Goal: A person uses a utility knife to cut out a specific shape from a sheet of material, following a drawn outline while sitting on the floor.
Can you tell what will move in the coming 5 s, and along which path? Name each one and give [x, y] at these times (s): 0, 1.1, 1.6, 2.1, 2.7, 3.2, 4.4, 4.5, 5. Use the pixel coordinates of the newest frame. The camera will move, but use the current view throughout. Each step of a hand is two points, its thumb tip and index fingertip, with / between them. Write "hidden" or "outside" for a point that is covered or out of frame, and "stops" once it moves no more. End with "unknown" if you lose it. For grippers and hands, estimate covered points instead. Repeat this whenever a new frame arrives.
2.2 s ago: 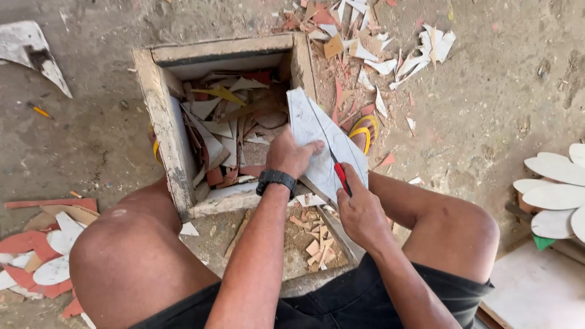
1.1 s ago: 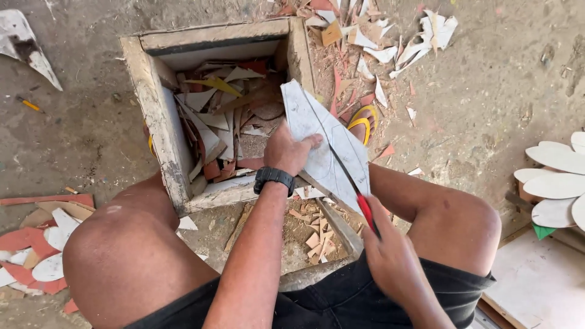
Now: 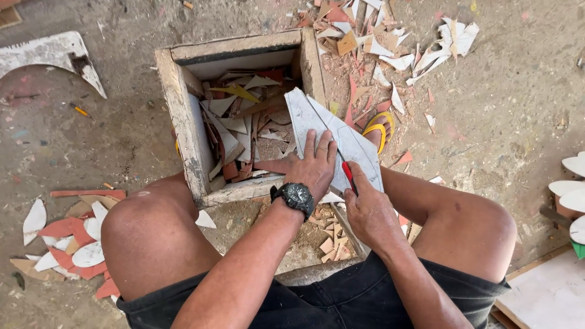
red-handled long-bladed knife: [346, 168] [347, 170] [349, 170] [347, 171] [396, 244] [367, 200] [354, 182] [359, 193] [360, 188]
left hand: [319, 181]/[332, 143] [316, 182]/[331, 140] [321, 183]/[333, 137] [318, 163]/[332, 137] [324, 157]/[333, 136] [321, 155]/[335, 133] [320, 152]/[331, 129] [320, 155]/[333, 131] [320, 172]/[334, 128]
right hand: [350, 192]/[354, 164] [353, 193]/[354, 164] [352, 195]/[355, 165] [351, 195]/[355, 168] [406, 290]/[408, 249] [370, 233]/[374, 199] [356, 208]/[360, 177] [362, 224]/[366, 189] [365, 215]/[367, 182]

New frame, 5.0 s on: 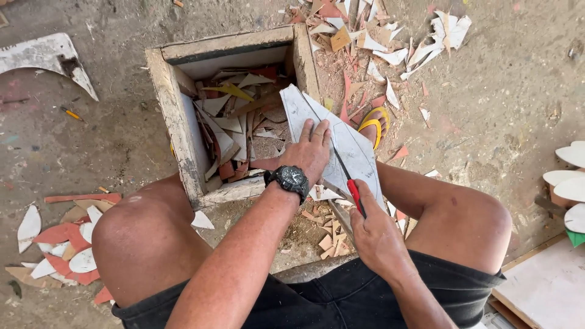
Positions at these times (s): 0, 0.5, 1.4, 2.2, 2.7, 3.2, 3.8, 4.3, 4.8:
red-handled long-bladed knife: [352, 186] [350, 186] [348, 183] [353, 203] [351, 188] [378, 237] [352, 195] [350, 186] [347, 181]
left hand: [313, 172]/[326, 127] [312, 161]/[329, 138] [315, 159]/[329, 137] [314, 158]/[328, 139] [311, 157]/[328, 136] [311, 160]/[326, 137] [313, 168]/[331, 137] [309, 157]/[327, 136] [322, 185]/[329, 137]
right hand: [357, 213]/[359, 180] [355, 213]/[357, 180] [351, 210]/[355, 181] [355, 235]/[360, 202] [355, 214]/[357, 183] [385, 276]/[384, 235] [355, 226]/[359, 191] [355, 209]/[356, 180] [355, 207]/[355, 175]

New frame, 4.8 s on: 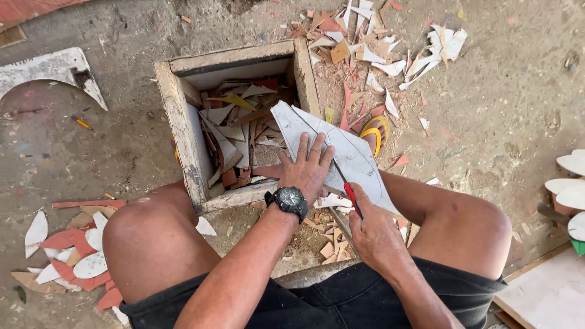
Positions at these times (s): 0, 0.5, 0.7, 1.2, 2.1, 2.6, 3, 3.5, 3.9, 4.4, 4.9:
red-handled long-bladed knife: [348, 189] [358, 206] [384, 244] [349, 195] [384, 247] [357, 199] [357, 195] [359, 195] [379, 230] [361, 208] [364, 208]
left hand: [324, 194]/[330, 146] [313, 171]/[329, 146] [316, 170]/[329, 145] [311, 165]/[326, 144] [308, 170]/[329, 145] [325, 188]/[329, 144] [323, 184]/[330, 144] [330, 185]/[329, 142] [319, 174]/[330, 144] [327, 181]/[329, 144] [318, 171]/[329, 142]
right hand: [356, 216]/[356, 183] [364, 237]/[365, 205] [395, 285]/[395, 242] [355, 220]/[357, 190] [395, 290]/[393, 248] [363, 225]/[365, 195] [365, 221]/[363, 191] [364, 217]/[367, 189] [390, 271]/[391, 230] [365, 239]/[369, 206] [369, 237]/[371, 205]

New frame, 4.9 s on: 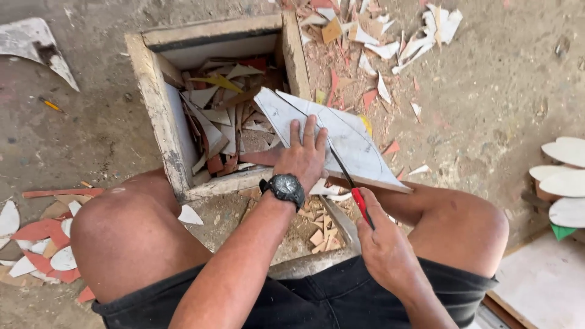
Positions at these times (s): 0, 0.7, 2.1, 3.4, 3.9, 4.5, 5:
red-handled long-bladed knife: [356, 195] [349, 188] [352, 194] [378, 242] [363, 226] [369, 225] [381, 237]
left hand: [310, 156]/[321, 126] [310, 157]/[321, 127] [301, 152]/[320, 126] [314, 151]/[321, 132] [319, 148]/[324, 127] [318, 146]/[322, 128] [320, 151]/[327, 130]
right hand: [361, 224]/[364, 191] [355, 216]/[359, 181] [356, 223]/[359, 191] [390, 291]/[387, 250] [369, 274]/[372, 229] [376, 271]/[375, 230] [390, 287]/[389, 244]

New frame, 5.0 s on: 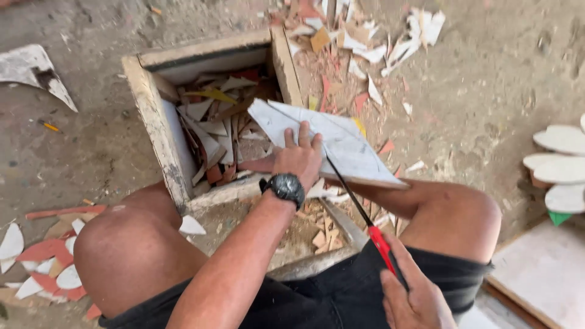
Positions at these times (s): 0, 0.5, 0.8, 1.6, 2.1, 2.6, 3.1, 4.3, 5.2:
white board with drawn outline: [324, 144] [321, 145] [320, 139] [323, 140] [318, 139] [319, 139] [316, 146] [304, 138] [308, 139]
red-handled long-bladed knife: [375, 234] [361, 233] [349, 197] [368, 238] [366, 235] [361, 218] [352, 207] [348, 200] [349, 201]
left hand: [311, 154]/[317, 133] [310, 151]/[315, 133] [309, 150]/[314, 128] [309, 150]/[315, 129] [304, 147]/[312, 128] [304, 149]/[308, 130] [302, 159]/[305, 136] [304, 169]/[299, 120] [296, 172]/[308, 148]
right hand: [386, 281]/[382, 240] [375, 284]/[374, 238] [354, 230]/[355, 197] [379, 287]/[376, 246] [374, 283]/[372, 239] [368, 258]/[367, 218] [365, 241]/[362, 206] [361, 233]/[358, 202] [360, 239]/[359, 203]

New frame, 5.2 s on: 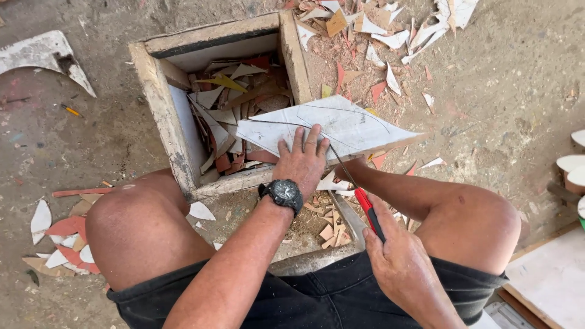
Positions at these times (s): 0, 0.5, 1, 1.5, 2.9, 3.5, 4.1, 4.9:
red-handled long-bladed knife: [361, 195] [376, 218] [377, 218] [374, 214] [383, 240] [397, 252] [393, 258] [387, 236]
left hand: [311, 162]/[324, 138] [317, 158]/[324, 138] [324, 170]/[325, 139] [319, 149]/[308, 90] [330, 129]/[331, 102] [327, 124]/[318, 97] [321, 118]/[317, 91] [322, 124]/[321, 94]
right hand: [370, 234]/[372, 198] [384, 264]/[391, 223] [387, 260]/[392, 222] [384, 256]/[386, 216] [399, 287]/[399, 246] [412, 300]/[413, 259] [407, 309]/[409, 264] [399, 282]/[404, 241]

